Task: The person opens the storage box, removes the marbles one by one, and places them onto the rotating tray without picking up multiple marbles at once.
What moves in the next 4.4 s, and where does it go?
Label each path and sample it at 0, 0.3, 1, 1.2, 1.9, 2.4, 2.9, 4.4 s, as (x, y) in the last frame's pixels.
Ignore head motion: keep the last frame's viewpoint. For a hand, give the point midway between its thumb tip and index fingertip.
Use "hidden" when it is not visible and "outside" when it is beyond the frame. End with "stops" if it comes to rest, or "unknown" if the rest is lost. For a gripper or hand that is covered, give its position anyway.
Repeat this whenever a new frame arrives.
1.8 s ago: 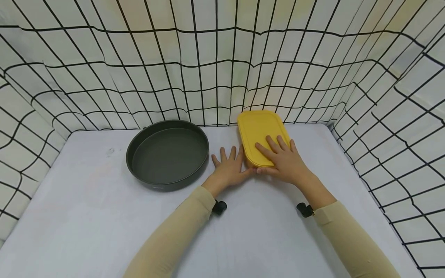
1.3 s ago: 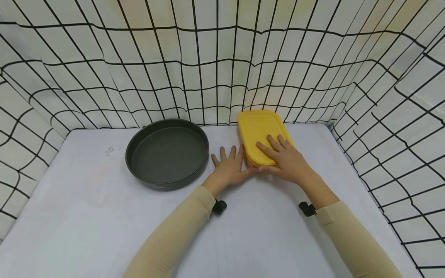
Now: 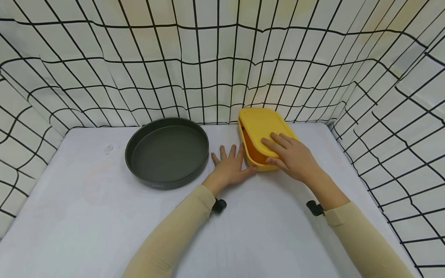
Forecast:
yellow plastic box lid: (269, 133) (270, 132) (277, 126) (285, 124) (309, 130) (316, 137) (315, 144) (312, 148)
right hand: (256, 150) (261, 148) (276, 138) (283, 137) (304, 142) (309, 148) (304, 161) (297, 169)

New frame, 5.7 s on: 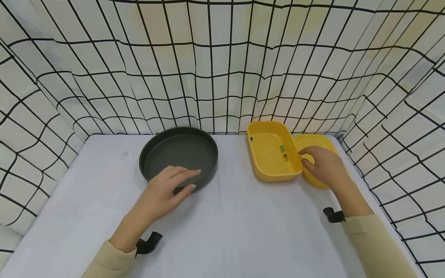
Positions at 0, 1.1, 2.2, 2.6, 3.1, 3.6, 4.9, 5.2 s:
blue marble: (251, 139) (251, 139) (252, 137) hidden hidden hidden (240, 138) (222, 148)
left hand: (190, 180) (161, 187) (158, 189) stops
right hand: (292, 157) (249, 139) (241, 140) (243, 141) (244, 142) (248, 152) (232, 138) (214, 147)

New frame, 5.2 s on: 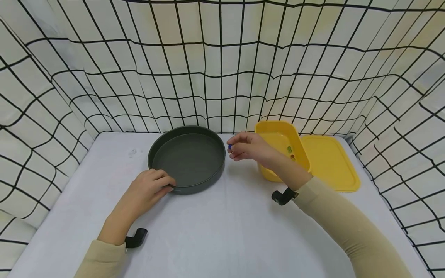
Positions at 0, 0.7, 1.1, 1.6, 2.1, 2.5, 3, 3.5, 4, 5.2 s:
blue marble: (230, 148) (190, 167) (184, 171) (176, 169) (168, 168) (162, 167) stops
right hand: (222, 146) (183, 168) (176, 171) (178, 174) (177, 177) (177, 177) (177, 170) (196, 157) (226, 151) (261, 168)

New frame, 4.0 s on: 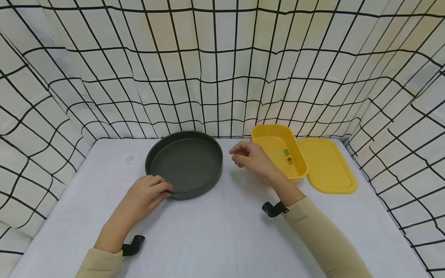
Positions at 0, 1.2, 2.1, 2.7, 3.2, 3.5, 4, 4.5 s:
green glass marble: hidden hidden hidden hidden (260, 160) (250, 159) (231, 162) (210, 161)
right hand: (223, 155) (258, 171) (257, 173) (256, 164) (251, 158) (241, 157) (222, 158) (203, 160)

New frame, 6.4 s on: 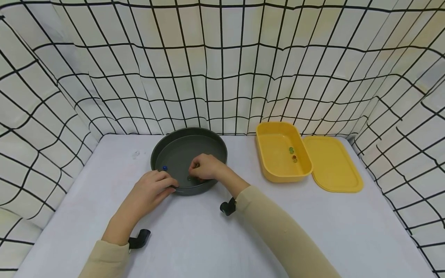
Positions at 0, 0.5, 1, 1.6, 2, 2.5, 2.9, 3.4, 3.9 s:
right hand: (182, 173) (183, 165) (213, 154) (245, 152) (258, 154) (263, 160) (263, 165) (261, 170) (260, 169)

